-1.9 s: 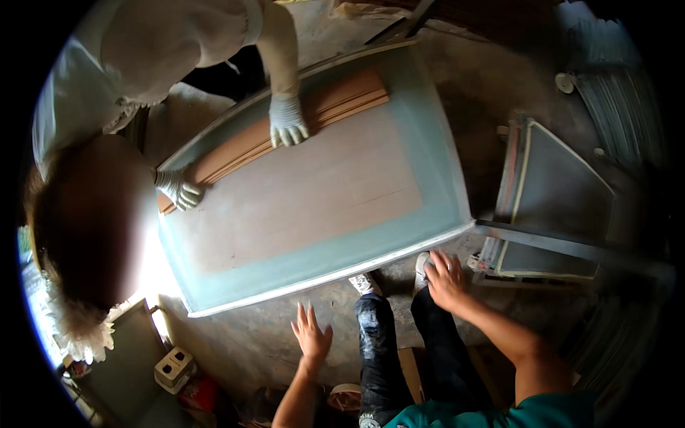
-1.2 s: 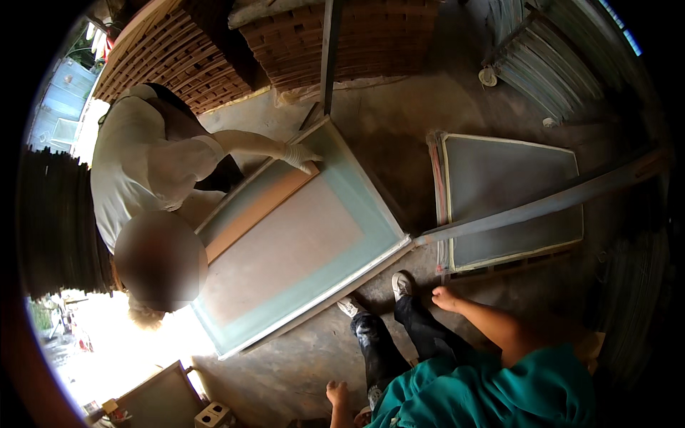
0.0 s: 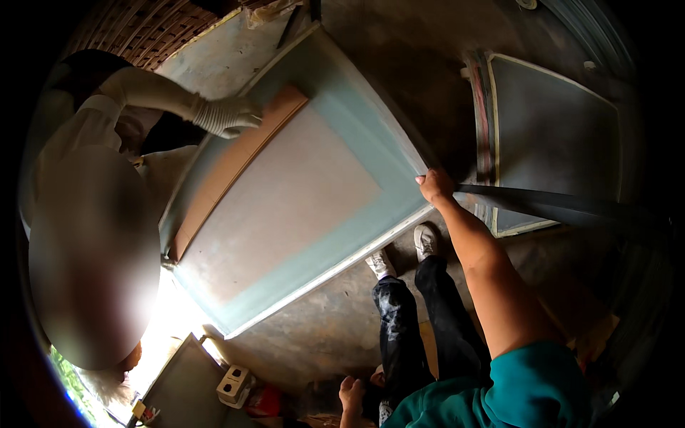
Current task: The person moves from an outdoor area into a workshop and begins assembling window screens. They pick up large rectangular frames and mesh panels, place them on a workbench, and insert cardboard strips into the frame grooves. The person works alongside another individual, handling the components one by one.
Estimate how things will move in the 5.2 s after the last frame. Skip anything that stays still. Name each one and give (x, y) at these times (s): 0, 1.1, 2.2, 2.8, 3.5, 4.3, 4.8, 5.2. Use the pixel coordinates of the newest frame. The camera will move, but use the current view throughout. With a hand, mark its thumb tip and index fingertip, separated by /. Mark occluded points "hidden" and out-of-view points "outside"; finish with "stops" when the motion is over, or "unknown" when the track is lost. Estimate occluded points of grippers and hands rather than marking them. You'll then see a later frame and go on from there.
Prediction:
grey mesh screen with pale frame: (291, 193) (261, 262) (250, 396) hidden hidden (647, 206) (605, 157) (566, 148)
left hand: (359, 381)/(352, 377) (310, 328)/(320, 322) (365, 380)/(369, 369) outside unknown
right hand: (417, 177)/(428, 179) (452, 305)/(455, 298) unknown

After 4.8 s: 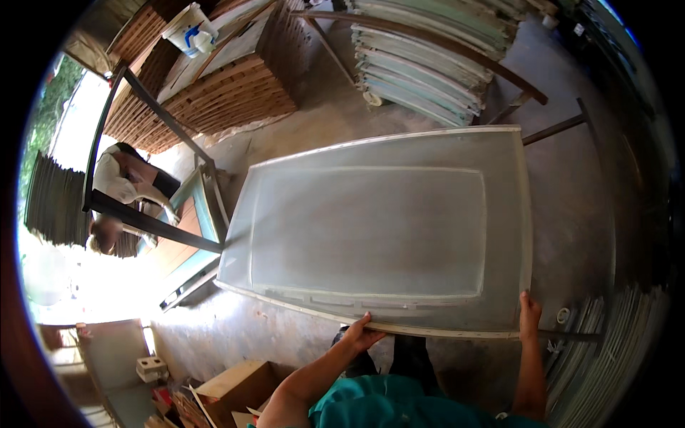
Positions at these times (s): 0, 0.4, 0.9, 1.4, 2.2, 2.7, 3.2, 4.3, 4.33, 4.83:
grey mesh screen with pale frame: (385, 230) (378, 232) (349, 227) stops
left hand: (368, 314)/(378, 316) (366, 325)/(370, 329) (314, 387)/(317, 387) (267, 401)/(270, 398) (216, 380)/(219, 379) (174, 347)/(178, 347) (172, 333)/(174, 332) (164, 325)/(166, 325) (163, 324)/(165, 324) (171, 346)/(173, 348)
right hand: (524, 292)/(523, 308) (507, 279)/(507, 286) (415, 290)/(415, 289) (344, 336)/(349, 334) (225, 291)/(229, 291) (222, 315)/(223, 317) (252, 329)/(253, 331) (228, 300)/(236, 304) (227, 299)/(235, 304) (223, 247)/(233, 244)

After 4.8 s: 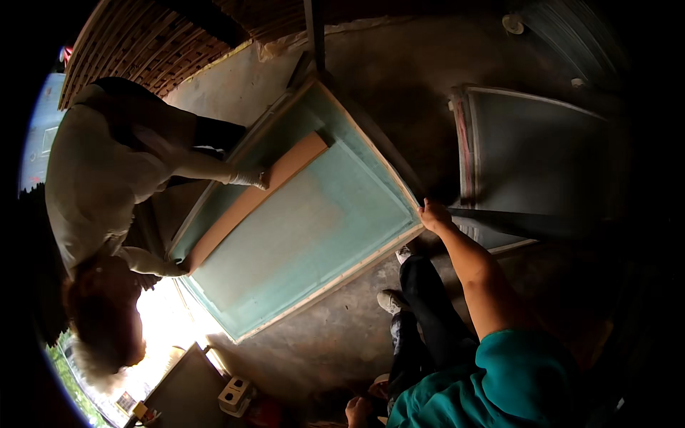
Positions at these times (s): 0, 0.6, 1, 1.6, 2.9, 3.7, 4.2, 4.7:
green mesh screen with wooden frame: (294, 214) (289, 222) (282, 248) (277, 324) hidden (663, 255) (650, 197) (606, 173)
left hand: (363, 397)/(366, 398) (363, 368)/(368, 366) (317, 341)/(330, 326) (371, 356)/(381, 348) unknown
right hand: (418, 209)/(426, 201) (421, 224)/(425, 234) (442, 297)/(447, 307) outside unknown

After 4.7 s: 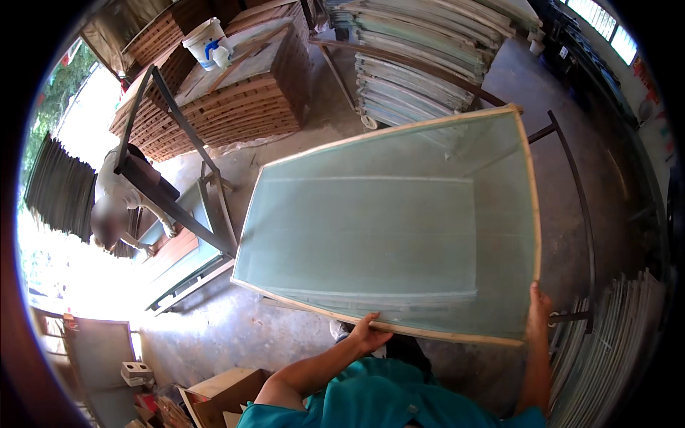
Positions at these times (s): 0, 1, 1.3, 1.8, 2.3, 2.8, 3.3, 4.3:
green mesh screen with wooden frame: (396, 230) (370, 234) (360, 233) stops
mesh screen with light metal frame: (177, 251) (177, 251) (177, 251) (177, 251) (177, 251) (177, 251) (177, 251) (193, 250)
left hand: (377, 313)/(386, 319) (311, 346)/(318, 351) (302, 351)/(308, 352) (249, 387)/(256, 384) (214, 385)/(219, 383) (181, 359)/(185, 360) (152, 330)/(154, 330) (145, 332)/(147, 334)
right hand: (534, 284)/(531, 300) (475, 280)/(475, 284) (428, 303)/(428, 304) (350, 339)/(357, 339) (262, 300)/(267, 300) (222, 283)/(225, 285) (204, 306)/(208, 309) (215, 240)/(225, 234)

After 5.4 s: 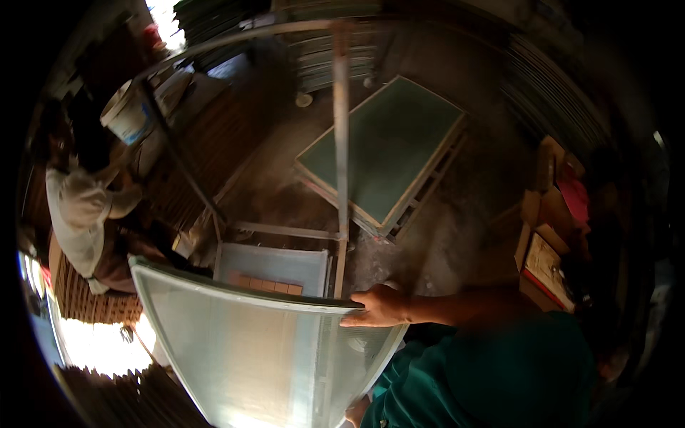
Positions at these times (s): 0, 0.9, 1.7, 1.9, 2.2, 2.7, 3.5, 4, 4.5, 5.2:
mesh screen with light metal frame: (262, 358) (366, 35) (440, 102) (444, 112) (435, 106) (414, 111) (376, 139) stops
left hand: (358, 392)/(357, 388) (489, 219)/(464, 205) (476, 107)/(483, 119) (463, 125)/(474, 133) (467, 125)/(473, 127) (463, 115)/(467, 118) (491, 188)/(493, 187) (501, 251)/(498, 255) (475, 318)/(473, 324) outside
right hand: (348, 323)/(366, 308) (523, 121)/(517, 132) (548, 164)/(547, 172) (545, 130)/(545, 140) (515, 85)/(519, 93) (478, 64)/(483, 71) (460, 115)/(460, 117) (464, 153)/(463, 155) (405, 222)/(409, 218) (356, 321)/(352, 314)

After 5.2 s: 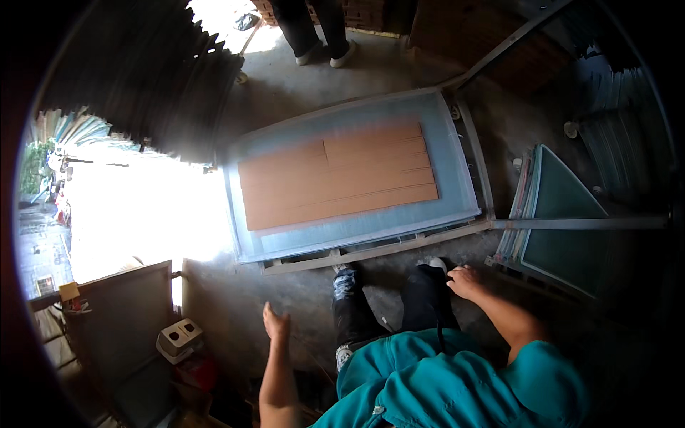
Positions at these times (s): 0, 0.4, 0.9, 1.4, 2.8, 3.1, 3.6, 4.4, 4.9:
mesh screen with white frame: (342, 180) (342, 180) (342, 180) (342, 180) (342, 180) (342, 180) (342, 180) (349, 199) (347, 202)
bunch of brown strips: (337, 177) (337, 177) (335, 183) (337, 197) (344, 213) (345, 216) (353, 146) (314, 139) (314, 139)
left hand: (287, 314)/(269, 303) (290, 220)/(292, 202) (291, 214)/(294, 196) (286, 206)/(289, 187) (285, 218)/(290, 200) (288, 225)/(293, 204) (298, 163)/(301, 142) (295, 244)/(301, 256) (283, 238)/(288, 243)
right hand: (448, 281)/(449, 272) (370, 208)/(368, 195) (379, 198)/(366, 185) (375, 181)/(365, 172) (391, 194)/(379, 181) (380, 203)/(369, 191) (389, 139)/(378, 127) (389, 227)/(390, 238) (354, 238)/(357, 218)

